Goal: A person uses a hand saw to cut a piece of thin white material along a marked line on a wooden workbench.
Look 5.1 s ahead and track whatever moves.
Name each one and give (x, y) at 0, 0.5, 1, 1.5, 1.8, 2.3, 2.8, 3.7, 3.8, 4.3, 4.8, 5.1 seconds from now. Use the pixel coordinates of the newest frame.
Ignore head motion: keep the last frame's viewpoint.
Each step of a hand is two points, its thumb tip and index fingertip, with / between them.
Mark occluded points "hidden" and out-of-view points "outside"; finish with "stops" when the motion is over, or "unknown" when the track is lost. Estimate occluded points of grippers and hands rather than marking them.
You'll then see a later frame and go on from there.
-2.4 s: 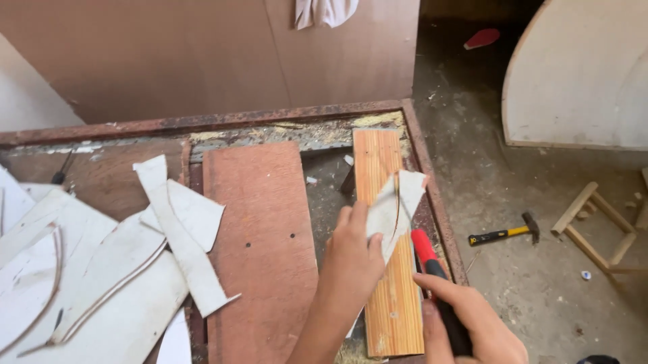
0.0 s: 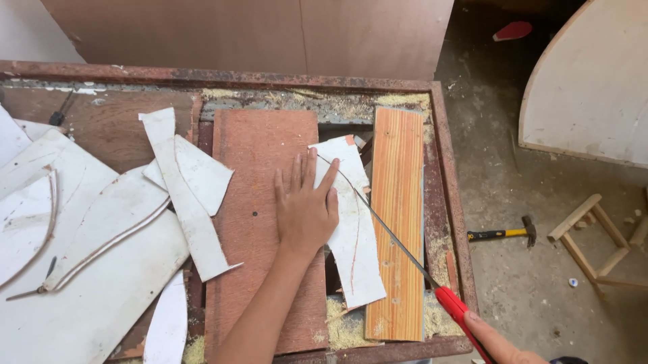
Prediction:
hand saw with red and black handle: hidden (452, 280) (448, 276) (421, 258) (396, 225) (385, 218) (364, 204) (392, 202) (399, 209) (407, 218) (431, 217) (423, 229)
white panel piece with curved cut and red line: (349, 217) (348, 219) (348, 216) (349, 217) (351, 217) (350, 218) (347, 219) (366, 203) (375, 205) (372, 192) (354, 189) (346, 181)
left hand: (333, 190)/(336, 161) (333, 191)/(342, 163) (334, 188)/(342, 160) (335, 189)/(342, 161) (335, 188)/(341, 158) (337, 190)/(344, 161) (336, 190)/(345, 165) (367, 207)/(349, 196) (375, 216)/(374, 219) (373, 206)/(370, 198) (368, 198)/(361, 199) (359, 188)/(348, 193)

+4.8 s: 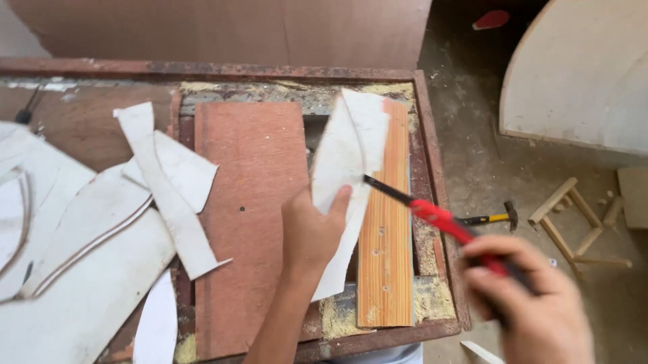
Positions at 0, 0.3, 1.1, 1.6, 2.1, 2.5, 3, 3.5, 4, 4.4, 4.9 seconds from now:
hand saw with red and black handle: (418, 207) (410, 219) (421, 209) (465, 260) (452, 208) (420, 160) (411, 178) (418, 181) (432, 184) (408, 256) (427, 257)
white panel piece with curved cut and red line: (342, 182) (335, 174) (331, 178) (339, 158) (337, 171) (286, 163) (314, 173) (320, 171) (328, 180) stops
narrow orange striped wooden plank: (386, 212) (386, 212) (386, 212) (386, 212) (386, 212) (390, 210) (374, 213) (369, 209) (372, 203) stops
left hand: (356, 191)/(350, 192) (347, 181)/(337, 186) (332, 170)/(323, 168) (343, 156)/(337, 160) (329, 169)/(301, 158) (277, 165)/(253, 157) (308, 177)/(283, 168) (310, 180)/(283, 168) (326, 194)/(298, 142) (329, 193)/(312, 142) (328, 191)/(305, 135)
right hand: (443, 288)/(432, 266) (432, 312)/(419, 297) (461, 287)/(447, 278) (481, 314)/(500, 319) (436, 266)/(449, 233) (415, 189)/(424, 185) (392, 200)/(397, 200) (393, 208)/(398, 208) (418, 207)/(417, 225) (421, 283)/(420, 248) (442, 300)/(432, 250)

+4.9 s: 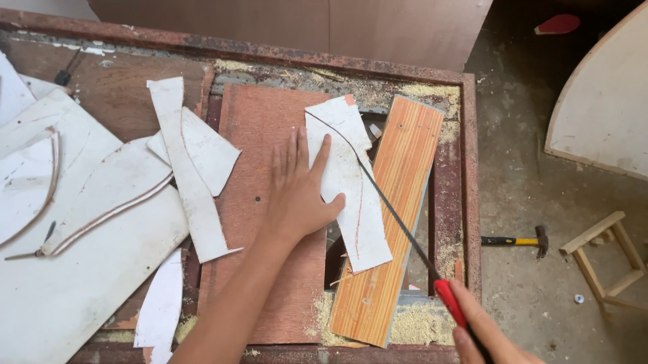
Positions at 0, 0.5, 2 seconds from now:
left hand: (345, 197)/(329, 135) (332, 166)/(327, 129) (345, 170)/(340, 135)
right hand: (452, 335)/(448, 279) (467, 318)/(453, 267) unknown

